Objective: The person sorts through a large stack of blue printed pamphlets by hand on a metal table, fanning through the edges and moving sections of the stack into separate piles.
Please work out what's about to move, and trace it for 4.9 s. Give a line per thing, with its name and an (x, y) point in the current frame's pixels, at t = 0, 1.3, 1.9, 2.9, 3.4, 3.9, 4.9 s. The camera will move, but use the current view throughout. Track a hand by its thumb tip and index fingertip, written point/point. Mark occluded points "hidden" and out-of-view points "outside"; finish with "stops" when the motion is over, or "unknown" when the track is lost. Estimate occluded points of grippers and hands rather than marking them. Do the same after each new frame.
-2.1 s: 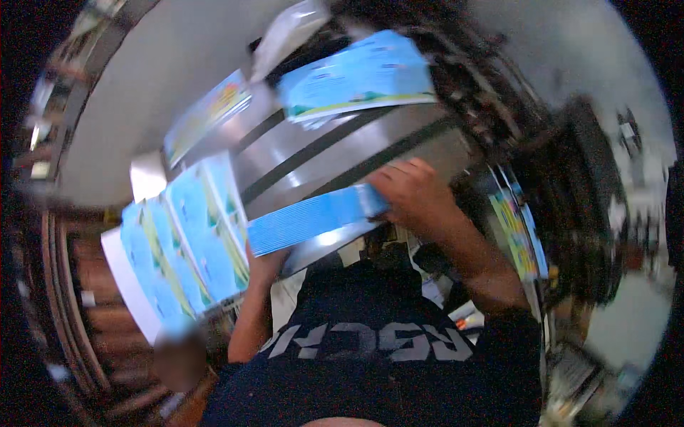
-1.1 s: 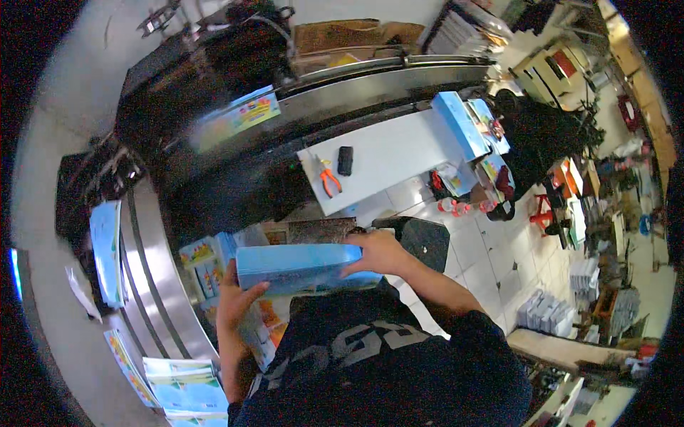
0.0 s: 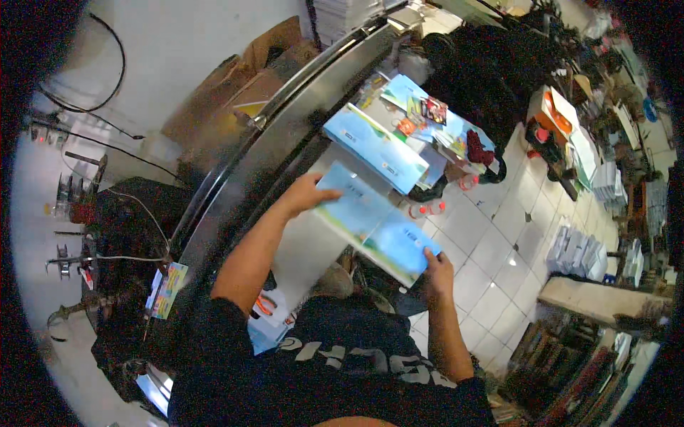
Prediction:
thick squared stack of blue pamphlets: (376, 224) (385, 149) (384, 138) hidden hidden hidden hidden
left hand: (338, 197)/(333, 186) (360, 118)/(345, 109) (264, 281)/(257, 274) outside outside outside outside
right hand: (423, 250)/(424, 247) (436, 161)/(427, 168) (407, 237)/(409, 235) (250, 397)/(242, 388) outside outside outside

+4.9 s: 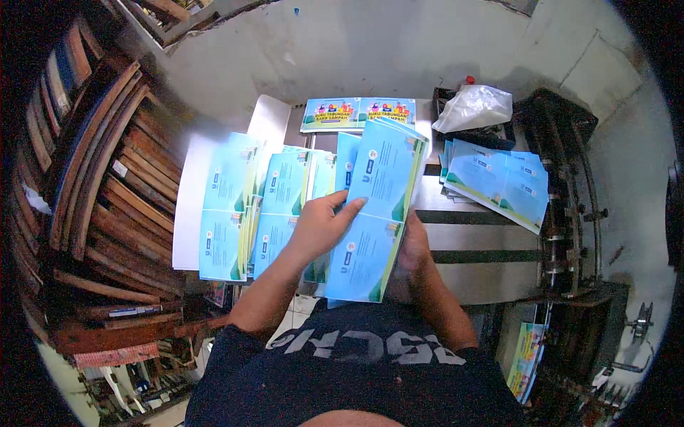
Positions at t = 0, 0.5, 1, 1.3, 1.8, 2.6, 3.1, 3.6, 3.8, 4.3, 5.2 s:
loose stack of blue pamphlets: (376, 213) (378, 209) (372, 218) (370, 216) (371, 210) (391, 220) (398, 222) (403, 230) (392, 221) stops
small batch of blue pamphlets: hidden (322, 196) (313, 186) (307, 180) (296, 168) (313, 216) (307, 205) stops
left hand: (354, 201)/(348, 194) (310, 179)/(306, 187) (353, 206)/(350, 203) (349, 205)/(346, 202) (277, 167)/(275, 164) (336, 219)/(316, 197) (336, 210)/(329, 204) (361, 193)/(343, 188) (359, 182)/(359, 186) (362, 215)/(348, 210) (361, 218)/(355, 219)
right hand: (405, 208)/(391, 205) (398, 211)/(391, 203) (405, 204)/(374, 201) (405, 204)/(373, 200) (393, 206)/(380, 200) (406, 216)/(409, 204) (402, 220)/(408, 206) (419, 202)/(406, 199) (413, 210)/(411, 204) (406, 216)/(406, 201) (405, 215)/(405, 200)

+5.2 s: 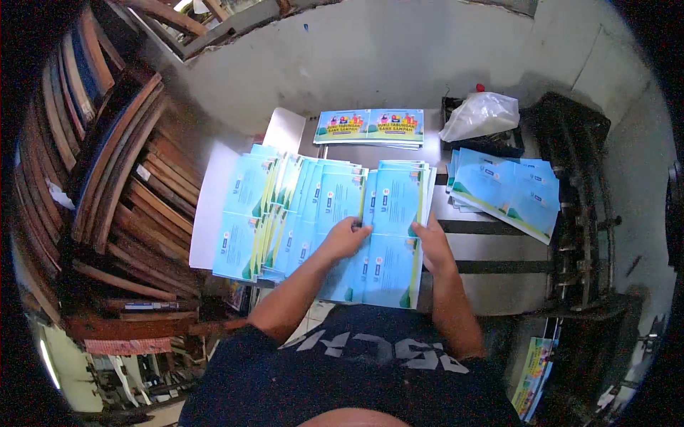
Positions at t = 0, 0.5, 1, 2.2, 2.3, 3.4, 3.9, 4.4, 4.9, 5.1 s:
white paper sheet: (208, 207) (208, 207) (208, 207) (208, 207) (208, 207) (208, 207) (221, 203) (238, 129) hidden hidden
left hand: (370, 227)/(365, 227) (333, 188)/(330, 190) (358, 182)/(351, 188) (332, 208)/(302, 196) (337, 209)/(308, 196) (364, 220)/(348, 194) (214, 218)/(210, 216) (182, 168)/(186, 173) (394, 238)/(377, 213) (387, 235)/(368, 219)
right hand: (413, 224)/(414, 209) (414, 224)/(413, 211) (425, 213)/(410, 208) (412, 229)/(419, 212) (413, 229)/(419, 212) (416, 226)/(421, 210) (414, 227)/(419, 210) (411, 225)/(415, 211) (409, 231)/(414, 214) (405, 234)/(411, 210)

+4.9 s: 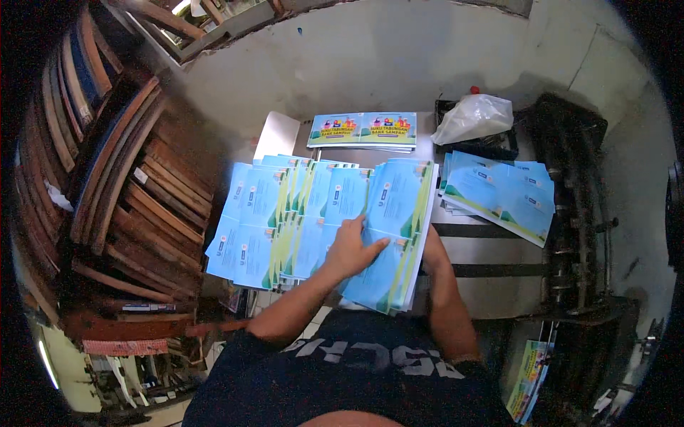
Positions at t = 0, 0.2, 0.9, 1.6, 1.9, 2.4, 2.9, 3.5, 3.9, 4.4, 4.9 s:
loose stack of blue pamphlets: (393, 235) (388, 234) (394, 226) (390, 236) (389, 236) (393, 231) (391, 234) (397, 232) (392, 238) (397, 234) (414, 229)
fanned batch of blue pamphlets: (262, 226) (262, 226) (262, 226) (262, 226) (262, 226) (262, 226) (262, 226) (262, 226) (262, 226) (262, 226) (289, 228)
left hand: (386, 241)/(369, 216) (379, 238)/(361, 222) (300, 173)/(300, 181) (345, 223)/(330, 205) (335, 215)/(321, 200) (357, 212)/(341, 188) (251, 225)/(243, 217) (365, 231)/(350, 206) (250, 208)/(238, 204) (341, 211)/(323, 193) (307, 221)/(289, 211)
right hand: (401, 235)/(407, 217) (397, 237)/(404, 213) (422, 210)/(405, 213) (406, 225)/(409, 213) (407, 227)/(410, 214) (417, 222)/(414, 213) (406, 231)/(414, 213) (418, 226)/(414, 213) (407, 231)/(410, 214) (414, 232)/(415, 219) (430, 231)/(433, 217)

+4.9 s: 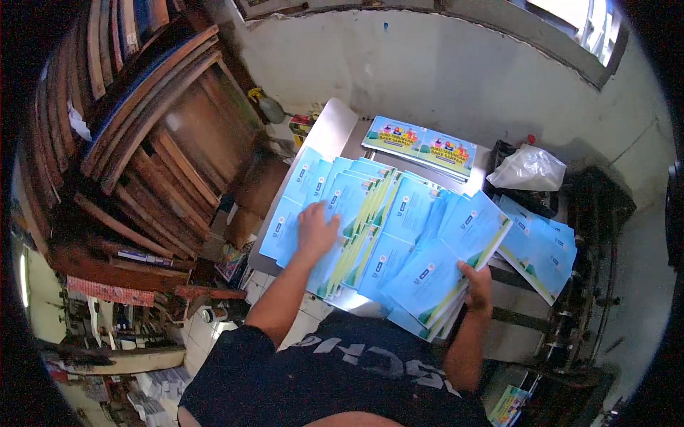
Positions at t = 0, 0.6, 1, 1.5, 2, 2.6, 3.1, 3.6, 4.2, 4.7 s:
loose stack of blue pamphlets: (444, 256) (424, 251) (425, 255) (420, 254) (426, 256) (422, 253) (434, 258) stops
fanned batch of blue pamphlets: (333, 230) (349, 237) (354, 204) (495, 232) hidden hidden hidden hidden hidden hidden
left hand: (341, 220)/(323, 204) (350, 220)/(347, 210) (325, 188)/(327, 181) (417, 197)/(413, 171) (436, 231)/(426, 234) (364, 145)/(370, 154) (423, 184)/(405, 193) (447, 254)/(435, 199) (423, 233)/(431, 215) (443, 231)/(442, 223)
right hand: (460, 263)/(463, 249) (438, 258)/(447, 238) (440, 257)/(450, 236) (457, 247)/(445, 238) (464, 246)/(445, 237) (447, 246)/(443, 237) (457, 245)/(445, 238) (471, 246)/(447, 236) (456, 247)/(444, 241) (461, 246)/(445, 240)

